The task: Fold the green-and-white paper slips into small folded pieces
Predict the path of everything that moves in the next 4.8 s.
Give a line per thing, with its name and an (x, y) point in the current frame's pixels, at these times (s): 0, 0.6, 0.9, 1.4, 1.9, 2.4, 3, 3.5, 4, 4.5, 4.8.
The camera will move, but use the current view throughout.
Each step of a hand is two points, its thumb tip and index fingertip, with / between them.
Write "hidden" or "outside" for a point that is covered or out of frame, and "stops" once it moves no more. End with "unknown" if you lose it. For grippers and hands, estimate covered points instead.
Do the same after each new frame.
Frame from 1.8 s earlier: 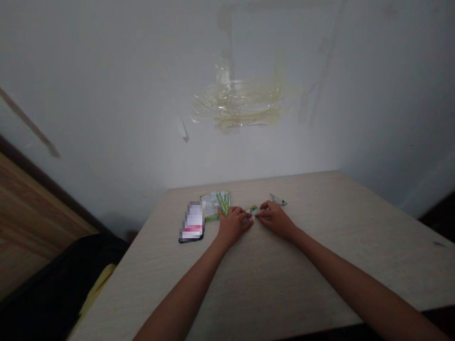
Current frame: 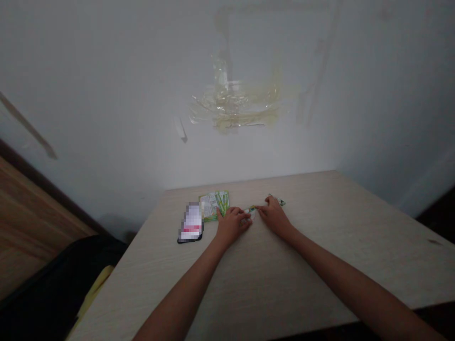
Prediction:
right hand: (259, 210)/(255, 207) (260, 213)/(256, 213) (260, 214)/(255, 215) (258, 221)/(254, 221) (258, 221)/(254, 222) (258, 222)/(254, 224) (258, 225)/(255, 226) (260, 222)/(254, 221) (259, 214)/(256, 213) (259, 210)/(256, 209) (261, 210)/(257, 208)

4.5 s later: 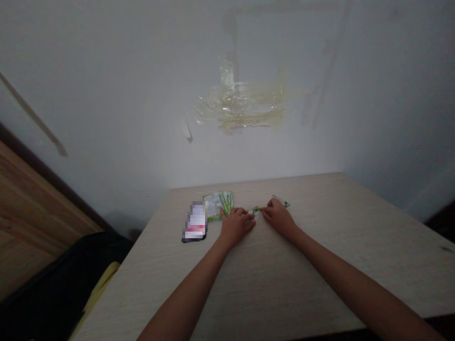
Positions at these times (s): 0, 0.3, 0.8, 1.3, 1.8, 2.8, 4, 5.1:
right hand: (263, 211)/(260, 210) (265, 211)/(261, 209) (262, 215)/(260, 216) (262, 220)/(259, 221) (260, 225)/(258, 227) (262, 218)/(259, 218) (264, 215)/(260, 215) (262, 226)/(258, 227)

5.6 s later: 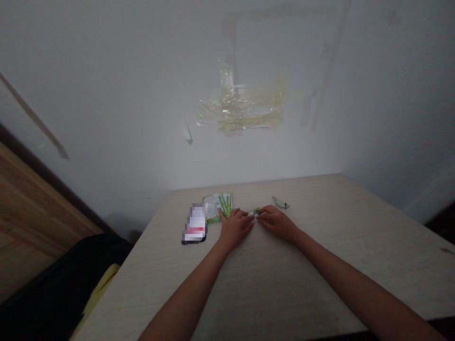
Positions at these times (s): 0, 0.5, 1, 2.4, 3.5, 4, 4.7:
left hand: (254, 224)/(255, 218) (251, 229)/(252, 221) (250, 229)/(250, 227) (250, 222)/(250, 221) (251, 224)/(253, 220) stops

